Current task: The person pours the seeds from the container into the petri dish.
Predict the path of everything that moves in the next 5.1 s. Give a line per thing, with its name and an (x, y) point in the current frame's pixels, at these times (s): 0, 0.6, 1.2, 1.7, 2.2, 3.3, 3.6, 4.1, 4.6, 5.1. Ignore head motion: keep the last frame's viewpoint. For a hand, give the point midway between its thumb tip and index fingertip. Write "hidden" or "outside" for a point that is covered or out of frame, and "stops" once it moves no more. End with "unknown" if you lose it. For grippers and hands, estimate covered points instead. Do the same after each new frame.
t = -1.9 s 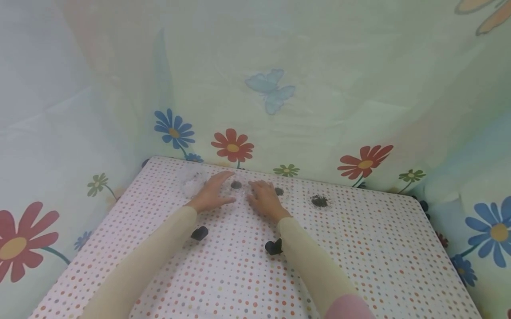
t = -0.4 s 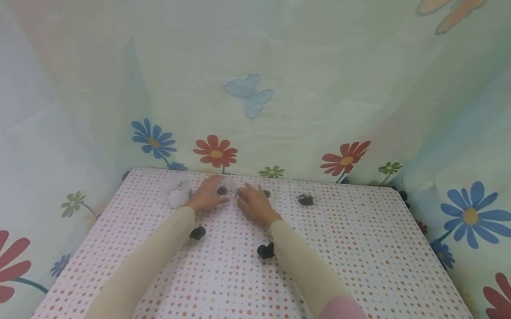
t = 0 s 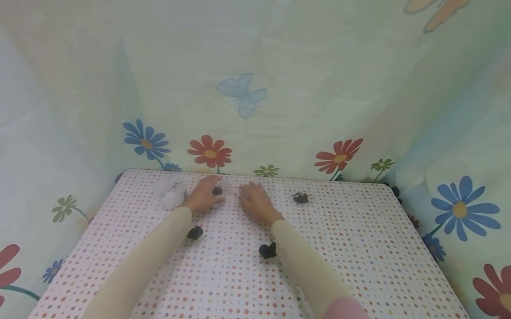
right hand: (250, 192) (257, 191) (265, 192) (269, 193) (272, 196) (278, 210) (274, 214) (270, 223) (265, 233) (265, 237)

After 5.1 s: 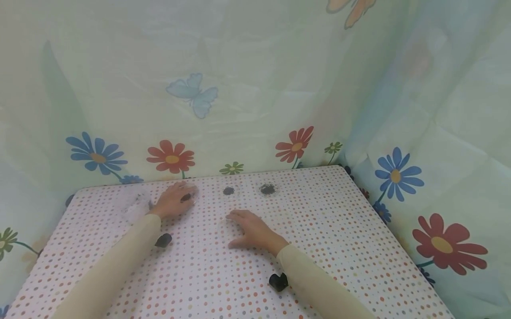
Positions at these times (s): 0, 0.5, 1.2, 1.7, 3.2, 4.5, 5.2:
clear petri dish lid: (236, 228) (236, 227) (233, 224) (235, 216) (233, 199) (231, 195) (230, 194)
right hand: (238, 231) (237, 232) (237, 225) (241, 215) (240, 198) (237, 194) (238, 194)

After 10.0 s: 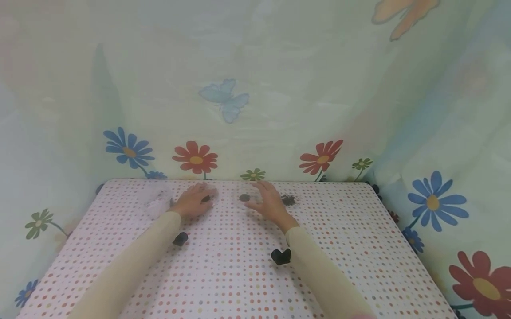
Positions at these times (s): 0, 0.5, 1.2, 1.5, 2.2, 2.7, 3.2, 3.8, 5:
right hand: (260, 193) (267, 193) (273, 196) (277, 197) (282, 199) (287, 202) (291, 206) (298, 211) (307, 224)

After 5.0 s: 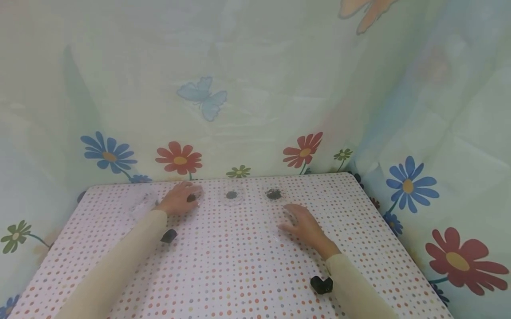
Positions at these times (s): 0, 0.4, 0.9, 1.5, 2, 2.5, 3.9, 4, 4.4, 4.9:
clear petri dish lid: (283, 228) (283, 228) (283, 228) (283, 228) (283, 227) (283, 224) (278, 210) (278, 209) (277, 207) (276, 204)
right hand: (293, 216) (293, 220) (291, 225) (289, 227) (289, 226) (290, 223) (286, 211) (286, 210) (284, 208) (284, 206)

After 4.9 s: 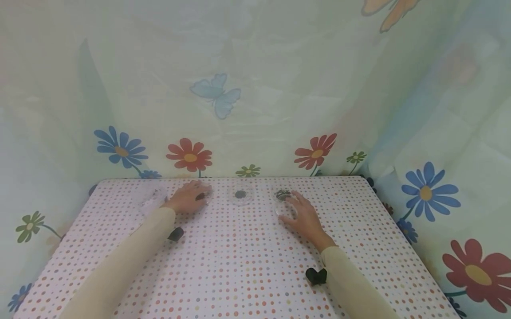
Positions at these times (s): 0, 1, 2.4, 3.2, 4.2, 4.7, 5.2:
clear petri dish lid: (285, 206) (284, 200) (282, 195) stops
right hand: (294, 208) (294, 203) (291, 198) (290, 194) stops

